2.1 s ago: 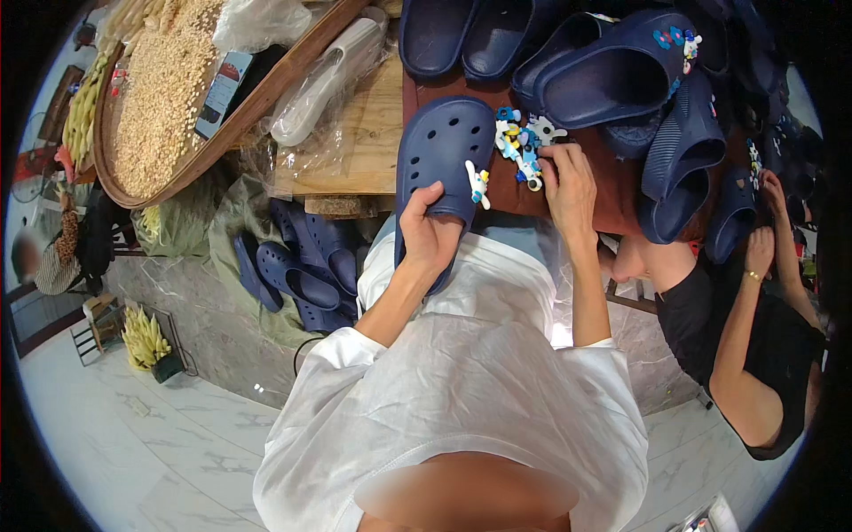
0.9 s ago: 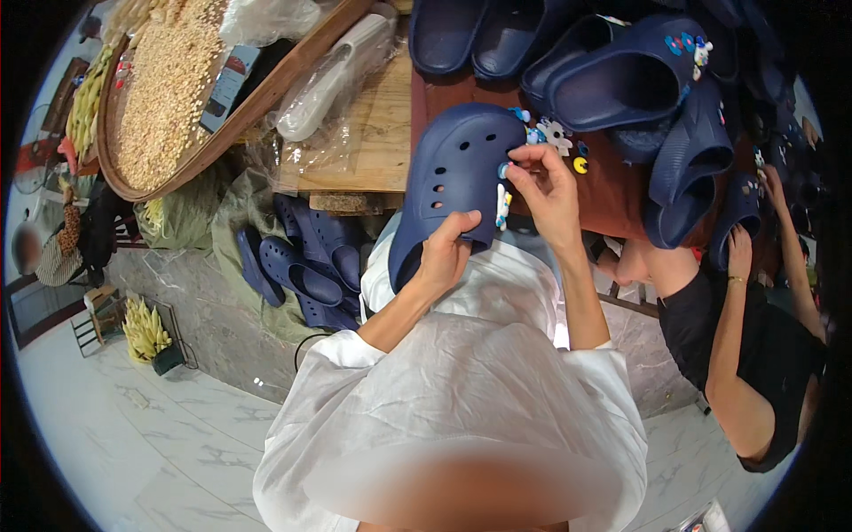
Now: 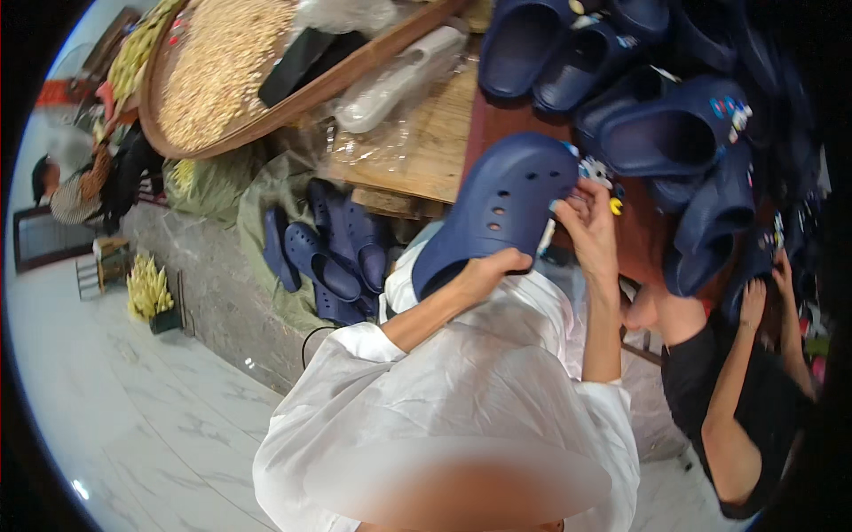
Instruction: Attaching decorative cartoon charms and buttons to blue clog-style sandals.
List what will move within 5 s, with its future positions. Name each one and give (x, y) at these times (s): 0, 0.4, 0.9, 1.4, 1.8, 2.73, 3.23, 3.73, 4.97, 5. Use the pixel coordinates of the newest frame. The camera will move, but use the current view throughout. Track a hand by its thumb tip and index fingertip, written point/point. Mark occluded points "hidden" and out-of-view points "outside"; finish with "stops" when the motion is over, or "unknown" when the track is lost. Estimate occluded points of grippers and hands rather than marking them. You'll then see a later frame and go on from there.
navy blue clog: (503, 203) (499, 196) (496, 198) (496, 195) (496, 194) (494, 206) (483, 210) stops
blue and pink lollipop charm: (555, 206) (537, 192) (529, 188) (528, 189) (529, 190) (540, 208) (537, 220) (537, 225) (533, 221) (531, 221)
cartoon figure charm with blue hat: hidden hidden hidden hidden hidden (551, 189) (556, 205) (555, 207) (544, 200) (543, 200)
left hand: (522, 258)/(523, 254) (502, 226)/(514, 200) (499, 223)/(504, 218) (498, 217)/(504, 206) (498, 217)/(503, 206) (510, 240)/(507, 230) (501, 264)/(502, 235) (502, 260)/(502, 249) (498, 265)/(494, 248) (496, 264)/(491, 250)
right hand: (552, 204)/(572, 182) (549, 204)/(562, 190) (524, 228)/(530, 213) (594, 220)/(598, 210) (586, 219)/(595, 207) (551, 195)/(551, 187) (551, 208)/(566, 168) (547, 209)/(560, 170) (538, 204)/(549, 168) (538, 204)/(549, 168)

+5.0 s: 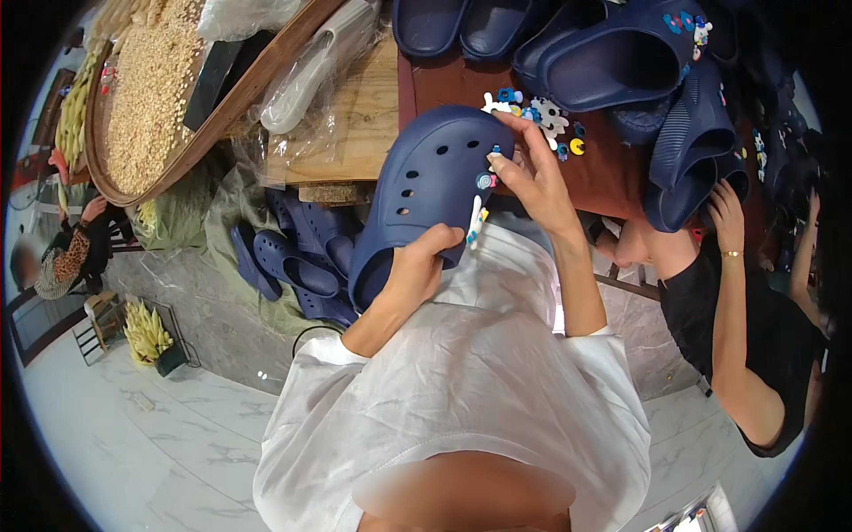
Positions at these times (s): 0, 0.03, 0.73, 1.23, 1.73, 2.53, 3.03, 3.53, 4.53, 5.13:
blue and pink lollipop charm: (486, 181) (484, 181) (476, 181) (451, 174) (472, 176) (479, 180) (492, 187) (488, 197) (492, 203) (487, 182)
cartoon figure charm with blue hat: (495, 156) (494, 155) (486, 156) (457, 152) (481, 153) (489, 158) hidden hidden (502, 194) (498, 162)
pale yellow button charm: hidden hidden hidden hidden hidden hidden (493, 160) (496, 175) (486, 170) (477, 151)
left hand: (457, 235)/(449, 218) (454, 235)/(447, 221) (436, 231)/(440, 218) (407, 212)/(414, 192) (435, 217)/(438, 200) (442, 215)/(448, 202) (462, 229)/(457, 205) (460, 245)/(462, 220) (448, 239)/(444, 197) (445, 208)/(450, 189)
right hand: (488, 161)/(495, 119) (489, 161)/(495, 119) (482, 160)/(490, 123) (527, 158)/(529, 144) (546, 159)/(554, 153) (541, 159)/(543, 149) (501, 157)/(496, 149) (495, 173)/(507, 130) (487, 169)/(487, 122) (508, 167)/(516, 139)

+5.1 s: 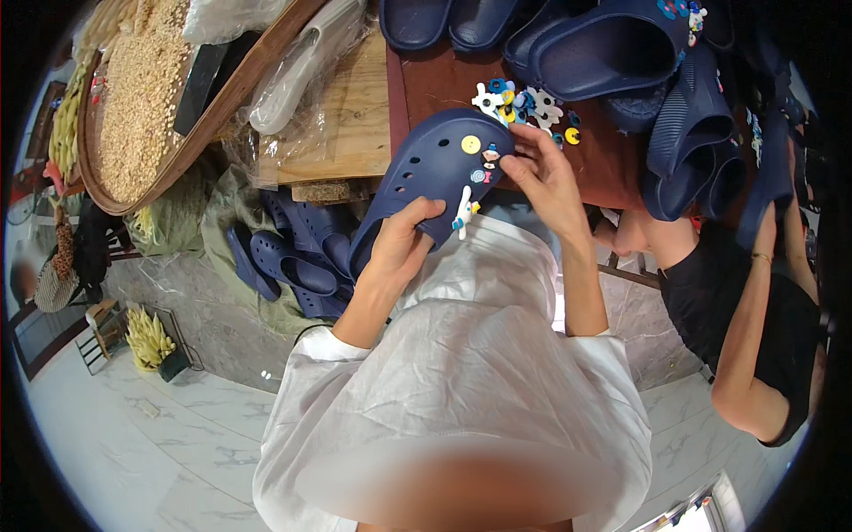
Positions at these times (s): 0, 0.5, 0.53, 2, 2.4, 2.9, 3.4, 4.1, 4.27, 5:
navy blue clog: (429, 182) (424, 174) (424, 175) (404, 190) (406, 180) (423, 172) (428, 177) (408, 182) (399, 183) (390, 175)
blue and pink lollipop charm: hidden (554, 144) (555, 144) (476, 161) (470, 153) (447, 131) (455, 143) hidden hidden hidden
yellow ring charm: (572, 136) (572, 136) (572, 136) (572, 136) (572, 136) (572, 136) (574, 134) (458, 167) stops
left hand: (439, 202)/(444, 183) (422, 195)/(426, 174) (422, 195)/(426, 174) (452, 222)/(443, 183) (448, 220)/(443, 179) (408, 170)/(422, 155) (405, 177)/(422, 160) (430, 190)/(430, 165) (441, 193)/(431, 163) (452, 180)/(441, 156)
right hand: (502, 159)/(509, 130) (544, 150)/(551, 137) (549, 150)/(559, 137) (480, 160)/(491, 121) (471, 154)/(480, 105) (454, 132)/(465, 105) (568, 145)/(580, 131) (475, 171)/(475, 153) (465, 170)/(463, 153) (462, 172)/(465, 159)

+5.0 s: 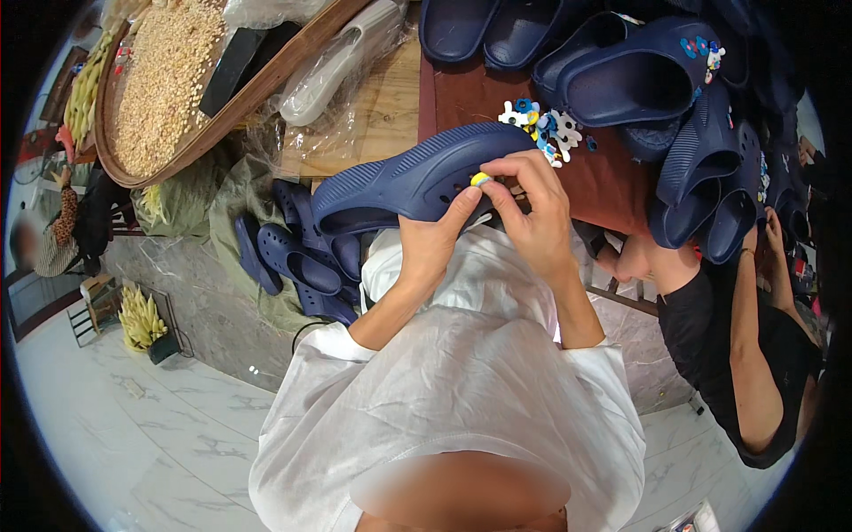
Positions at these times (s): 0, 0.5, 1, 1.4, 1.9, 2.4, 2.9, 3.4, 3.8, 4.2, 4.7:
navy blue clog: (417, 180) (415, 188) (412, 188) (412, 186) (422, 203) (435, 195) (435, 194) (436, 192) (429, 188) (429, 183) (435, 168)
blue and pink lollipop charm: hidden hidden hidden hidden (486, 257) (499, 227) (487, 225) (490, 219) hidden hidden hidden
pale yellow button charm: hidden hidden hidden hidden hidden (515, 205) (502, 204) (502, 195) (517, 191) (535, 185) (534, 192)
blue and pink lollipop charm: hidden hidden hidden hidden hidden (504, 186) (488, 187) (486, 177) (506, 216) (523, 171) (524, 178)
yellow ring charm: (481, 178) (484, 187) (474, 188) (458, 191) (468, 205) (465, 172) (452, 174) (449, 167) (469, 167) (484, 165) (485, 167)
blue and pink lollipop charm: (591, 142) (591, 142) (591, 142) (591, 142) (591, 142) (591, 142) (591, 142) (584, 148) (501, 186) (464, 196) (455, 187)
left hand: (476, 190)/(467, 166) (483, 201)/(473, 178) (477, 202)/(468, 181) (452, 201)/(446, 175) (454, 211)/(453, 189) (448, 206)/(448, 176) (429, 198)/(435, 186) (424, 195)/(427, 182) (452, 207)/(454, 174) (463, 220)/(464, 177) (457, 188)/(462, 169)
right hand: (487, 184)/(490, 171) (491, 190)/(499, 182) (486, 191)/(491, 181) (461, 214)/(470, 187) (469, 214)/(469, 195) (537, 160)/(532, 143) (588, 158)/(592, 142) (583, 156)/(583, 147) (516, 183)/(508, 172) (474, 193)/(474, 181) (470, 194)/(471, 185)

